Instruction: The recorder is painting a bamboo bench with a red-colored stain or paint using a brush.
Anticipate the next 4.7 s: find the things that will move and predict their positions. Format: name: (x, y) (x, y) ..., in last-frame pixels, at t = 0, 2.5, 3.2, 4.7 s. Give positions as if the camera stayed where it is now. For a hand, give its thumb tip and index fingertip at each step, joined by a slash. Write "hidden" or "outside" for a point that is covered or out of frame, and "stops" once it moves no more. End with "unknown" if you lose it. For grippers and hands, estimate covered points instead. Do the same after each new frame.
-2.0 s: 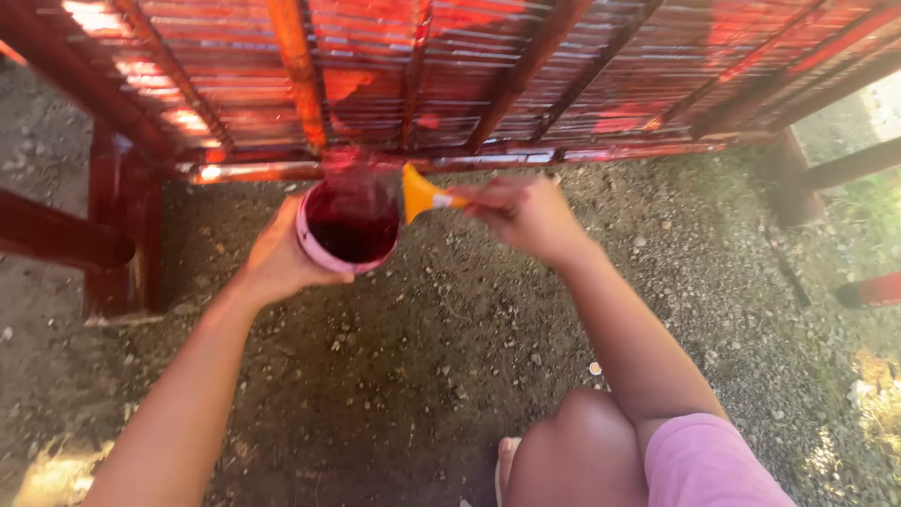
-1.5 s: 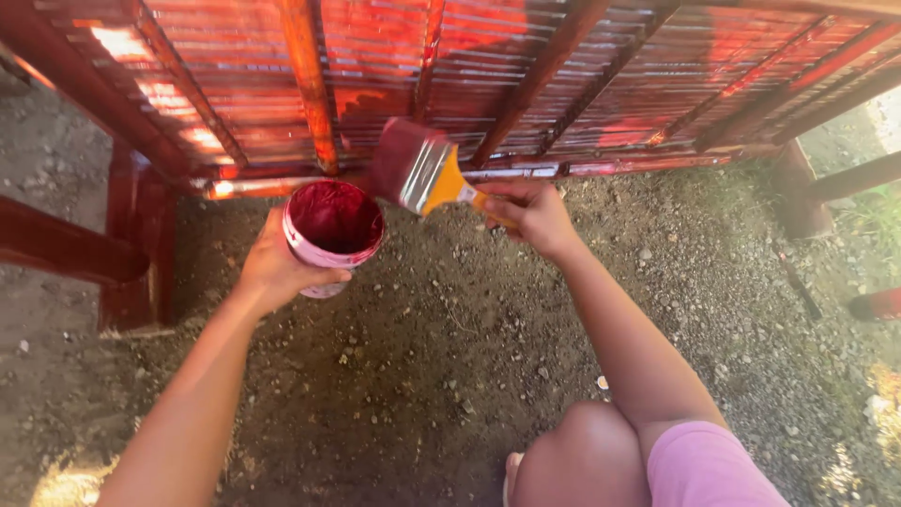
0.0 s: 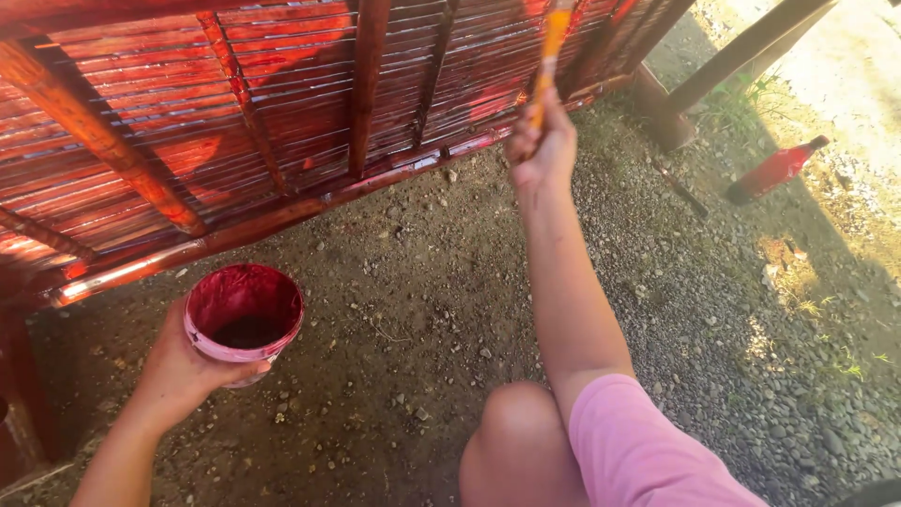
pink-rimmed cup of red paint: (244, 318) (329, 345) (342, 326) (303, 320)
yellow-handled paintbrush: (558, 28) outside (504, 45) (449, 1)
left hand: (265, 370)/(209, 293) (339, 366)/(328, 324) (361, 368)/(315, 308) (333, 364)/(275, 294)
right hand: (548, 92)/(537, 82) (676, 40)/(689, 13) (537, 86)/(537, 57) (464, 60)/(468, 23)

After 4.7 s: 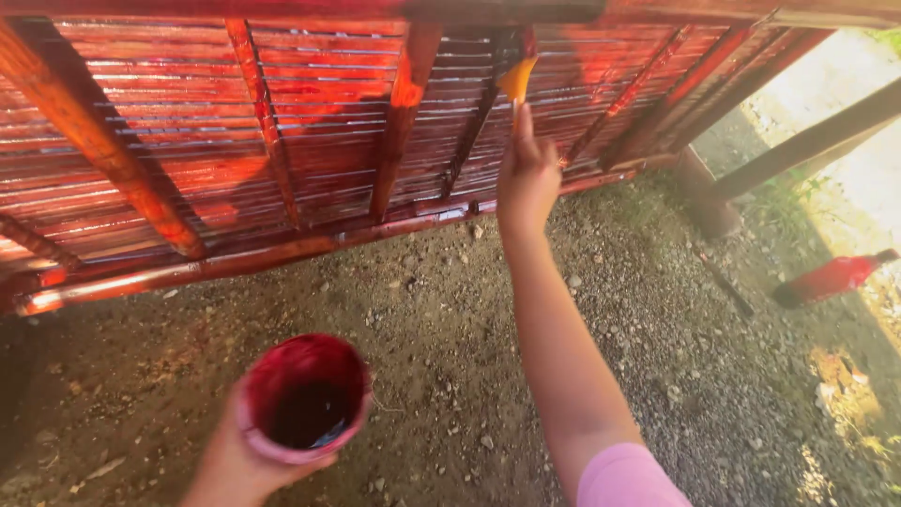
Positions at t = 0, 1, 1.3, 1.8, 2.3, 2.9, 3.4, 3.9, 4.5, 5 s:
pink-rimmed cup of red paint: (306, 400) (419, 298) (381, 292) (352, 308) (365, 323) (353, 281) (362, 286) (382, 313) (368, 293) (380, 334)
yellow-handled paintbrush: (517, 77) (495, 118) (516, 188) (424, 303) (383, 316) (446, 241) (431, 291) (386, 322) (455, 262) (438, 214)
left hand: (330, 458)/(281, 365) (448, 348)/(385, 272) (405, 340)/(341, 266) (384, 345)/(330, 267) (381, 366)/(345, 276) (383, 332)/(321, 249) (382, 332)/(341, 245) (383, 359)/(361, 263) (383, 344)/(341, 262) (408, 375)/(354, 312)
right hand: (523, 137)/(534, 102) (509, 163)/(523, 133) (559, 224)/(555, 190) (488, 312)/(462, 292) (430, 320)/(408, 309) (505, 264)/(487, 238) (488, 305)/(469, 286) (451, 325)/(417, 317) (505, 279)/(491, 260) (446, 241)/(440, 236)

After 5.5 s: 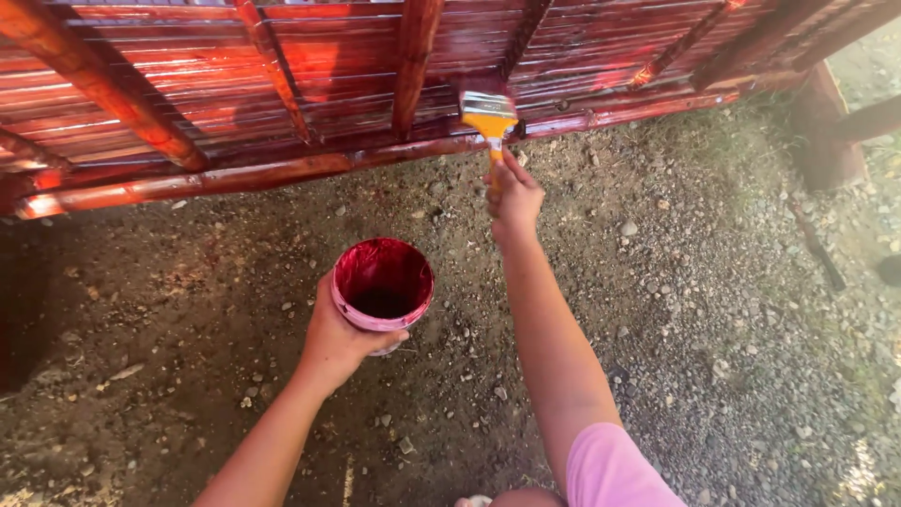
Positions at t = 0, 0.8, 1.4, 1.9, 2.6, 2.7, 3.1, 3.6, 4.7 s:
pink-rimmed cup of red paint: (383, 289) (388, 297) (386, 303) (393, 312) (368, 328) (364, 331) (361, 338) (366, 333) (52, 417)
yellow-handled paintbrush: (490, 123) (457, 118) (482, 120) (451, 155) (395, 203) (407, 181) (376, 201) (507, 171) (334, 180)
left hand: (405, 334)/(353, 263) (407, 347)/(356, 274) (409, 352)/(358, 279) (415, 360)/(364, 290) (394, 379)/(338, 306) (391, 382)/(335, 312) (389, 390)/(334, 317) (394, 388)/(341, 312) (126, 481)/(14, 374)
right hand: (492, 168)/(490, 156) (468, 160)/(470, 142) (493, 162)/(487, 137) (475, 173)/(473, 163) (423, 223)/(415, 211) (427, 210)/(419, 200) (397, 222)/(394, 222) (498, 204)/(501, 185) (343, 206)/(341, 195)

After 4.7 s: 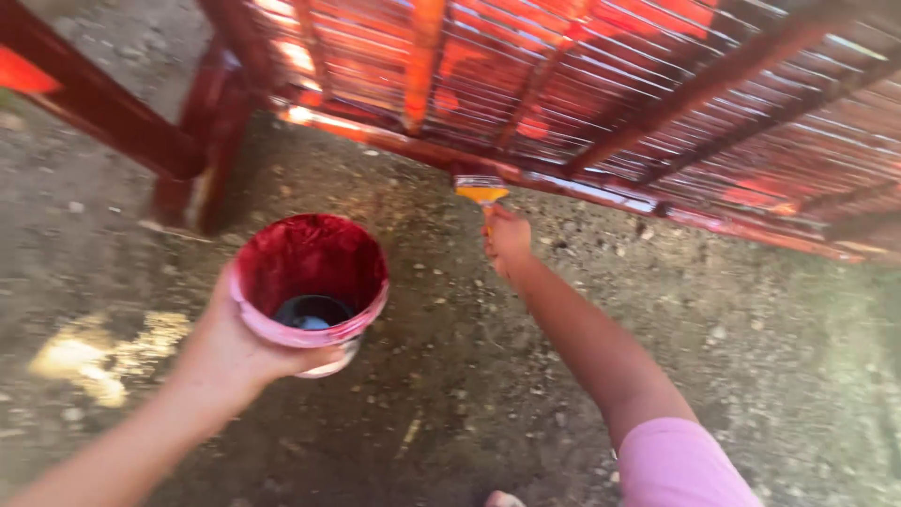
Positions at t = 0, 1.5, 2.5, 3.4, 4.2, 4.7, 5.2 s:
pink-rimmed cup of red paint: (310, 289) (220, 209) (195, 219) (160, 207) hidden hidden hidden
yellow-handled paintbrush: (481, 192) (351, 146) (253, 147) (259, 134) hidden hidden hidden
left hand: (345, 357)/(290, 248) (265, 264)/(182, 191) (244, 268)/(156, 194) (208, 255)/(87, 151) unknown
right hand: (481, 216)/(481, 206) (358, 182)/(359, 158) (279, 162)/(269, 148) (341, 159)/(314, 120) unknown

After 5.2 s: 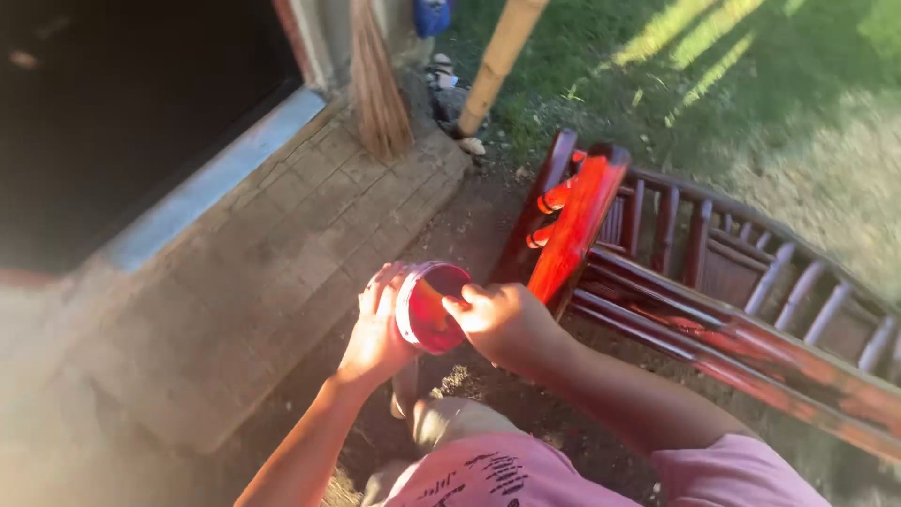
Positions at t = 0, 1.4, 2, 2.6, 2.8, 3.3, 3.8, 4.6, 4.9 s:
pink-rimmed cup of red paint: (429, 307) (495, 187) (500, 229) (497, 235) (482, 235) (477, 233) stops
yellow-handled paintbrush: (439, 311) (500, 201) (490, 261) (541, 278) (520, 276) (528, 286) (509, 284) (517, 270) (562, 255)
left hand: (440, 352)/(409, 277) (470, 198)/(515, 178) (476, 239)/(517, 218) (473, 240)/(513, 224) (460, 239)/(498, 224) (455, 237)/(494, 223) stops
right hand: (476, 339)/(450, 306) (483, 223)/(502, 216) (470, 279)/(482, 272) (510, 275)/(527, 284) (498, 276)/(511, 279) (500, 277)/(514, 284) (485, 287)/(502, 285) (499, 280)/(510, 276) (531, 261)/(547, 260)

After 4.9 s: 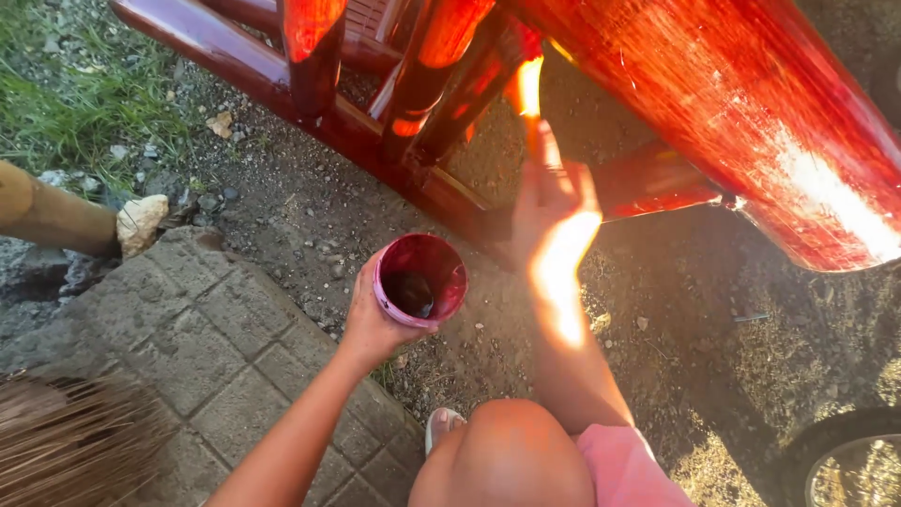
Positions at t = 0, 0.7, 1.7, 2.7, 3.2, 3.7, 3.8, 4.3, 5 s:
pink-rimmed cup of red paint: (420, 282) (423, 278) (419, 273) (395, 278) (397, 275) (392, 274) (395, 277) (375, 249) (386, 245)
yellow-handled paintbrush: (528, 87) (488, 160) (455, 200) (488, 233) (450, 193) (533, 147) (552, 143) (500, 211) (446, 257)
left hand: (437, 330)/(392, 249) (438, 326)/(393, 246) (435, 319)/(389, 241) (416, 324)/(365, 249) (415, 324)/(367, 250) (410, 322)/(361, 244) (411, 323)/(363, 243) (396, 296)/(339, 213) (400, 283)/(367, 196)
right hand: (528, 166)/(543, 128) (512, 216)/(515, 191) (478, 229)/(476, 213) (495, 235)/(507, 239) (466, 214)/(464, 203) (563, 212)/(571, 178) (574, 218)/(584, 181) (542, 263)/(538, 236) (519, 270)/(483, 243)

